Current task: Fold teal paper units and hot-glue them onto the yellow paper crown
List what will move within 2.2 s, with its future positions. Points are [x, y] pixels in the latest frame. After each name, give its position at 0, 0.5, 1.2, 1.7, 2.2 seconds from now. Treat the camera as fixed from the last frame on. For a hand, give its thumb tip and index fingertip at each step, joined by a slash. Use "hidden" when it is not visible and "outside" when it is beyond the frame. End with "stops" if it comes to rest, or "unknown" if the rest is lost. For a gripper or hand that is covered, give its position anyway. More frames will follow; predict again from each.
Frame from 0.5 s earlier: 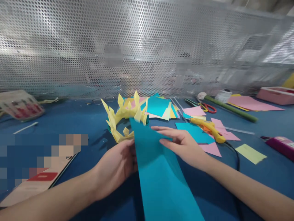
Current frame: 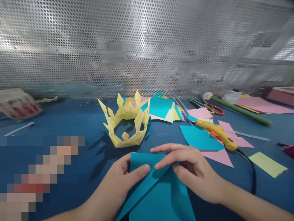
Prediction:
large teal paper sheet: [158, 187] [154, 188] [158, 194] [161, 197] [159, 190]
left hand: [153, 163]/[151, 159] [151, 163]/[151, 168] [161, 175]/[157, 186] [157, 178]/[156, 185] [150, 165]/[147, 167]
right hand: [173, 166]/[155, 168] [155, 165]/[148, 157] [150, 171]/[149, 177] [151, 171]/[148, 173] [156, 162]/[150, 168]

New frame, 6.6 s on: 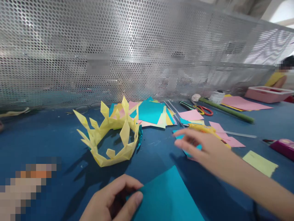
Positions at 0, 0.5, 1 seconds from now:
yellow hot glue gun: [209, 131] [208, 120] [210, 118]
right hand: [178, 144]/[178, 138] [211, 123]/[213, 109] [210, 111]/[210, 107]

